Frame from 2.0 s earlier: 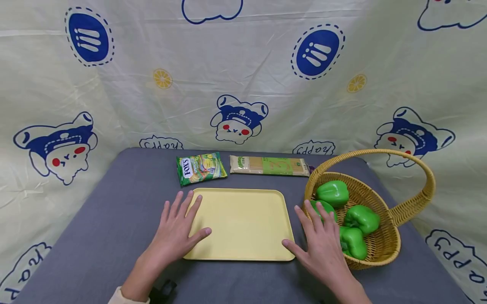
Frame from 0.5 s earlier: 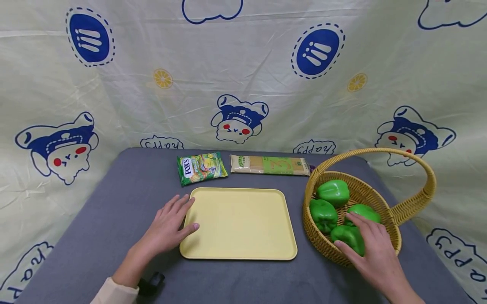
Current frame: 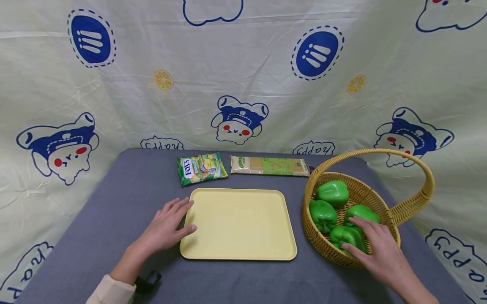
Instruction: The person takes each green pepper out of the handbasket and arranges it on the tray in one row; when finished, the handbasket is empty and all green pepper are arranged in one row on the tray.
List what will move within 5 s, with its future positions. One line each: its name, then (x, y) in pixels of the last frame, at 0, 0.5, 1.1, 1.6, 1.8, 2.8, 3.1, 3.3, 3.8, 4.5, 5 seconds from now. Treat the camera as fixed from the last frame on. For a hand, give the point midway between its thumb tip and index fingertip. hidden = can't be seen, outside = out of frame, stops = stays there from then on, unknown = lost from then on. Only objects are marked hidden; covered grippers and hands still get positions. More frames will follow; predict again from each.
green bell pepper: (347, 239) (347, 239) (347, 239) (347, 239) (345, 241) (345, 238) (345, 238) (346, 238) (354, 234) (345, 229) (331, 234)
left hand: (204, 213) (204, 216) (205, 220) (200, 222) stops
right hand: (351, 229) (351, 233) (351, 234) (352, 234) (352, 234) (349, 232) (350, 233) (351, 233) (361, 229) (355, 224) (341, 225)

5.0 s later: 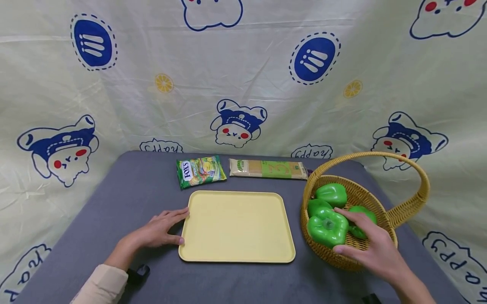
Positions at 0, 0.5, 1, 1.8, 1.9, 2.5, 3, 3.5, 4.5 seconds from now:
green bell pepper: (327, 228) (301, 222) (277, 218) (249, 213) (246, 213) (233, 216) (225, 217) (216, 221) (201, 224)
right hand: (339, 226) (315, 223) (291, 217) (263, 213) (260, 213) (247, 214) (239, 214) (230, 218) (217, 217)

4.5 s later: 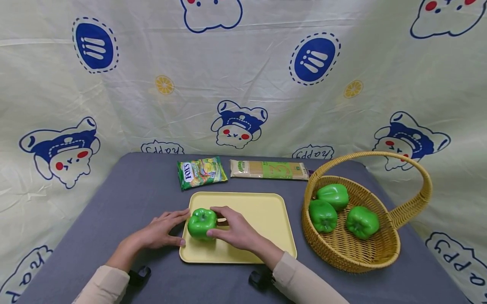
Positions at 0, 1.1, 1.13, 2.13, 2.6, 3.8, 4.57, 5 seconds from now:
green bell pepper: (202, 225) (192, 226) stops
right hand: (218, 218) (208, 219) (208, 219) (233, 217) (256, 213) (319, 205) (345, 207) (357, 204)

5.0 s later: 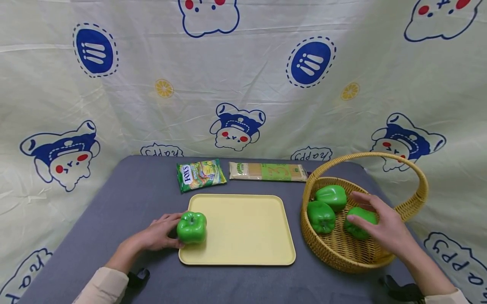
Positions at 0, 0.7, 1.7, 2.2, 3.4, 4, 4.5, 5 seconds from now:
green bell pepper: (331, 198) (331, 198) (331, 198) (331, 198) (331, 198) (339, 196) (342, 197) (348, 198)
right hand: (354, 204) (353, 190) (333, 196) (326, 206) (322, 216) (325, 214) (325, 214) (324, 207)

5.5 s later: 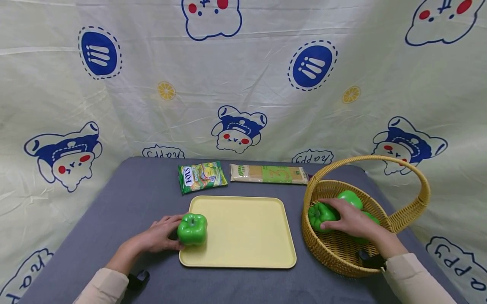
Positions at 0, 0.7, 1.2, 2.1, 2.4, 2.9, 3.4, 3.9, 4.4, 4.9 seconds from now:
green bell pepper: (322, 218) (324, 223) (323, 222) (324, 208) (327, 203) (332, 201) (329, 208) (313, 218) (292, 226) (269, 228)
right hand: (325, 211) (325, 216) (325, 215) (329, 203) (332, 199) (338, 197) (336, 205) (320, 215) (300, 223) (278, 224)

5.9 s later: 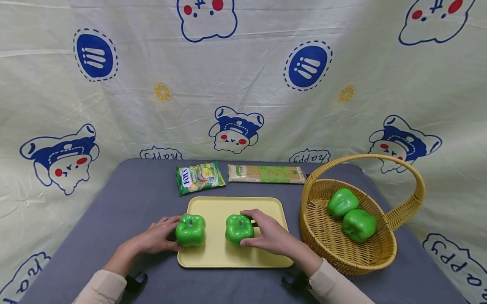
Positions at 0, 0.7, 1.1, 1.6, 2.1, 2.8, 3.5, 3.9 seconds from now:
green bell pepper: (240, 230) (226, 229) (220, 230) stops
right hand: (248, 226) (237, 224) (230, 224) (231, 223) (249, 217) (294, 210) (336, 191) (348, 180)

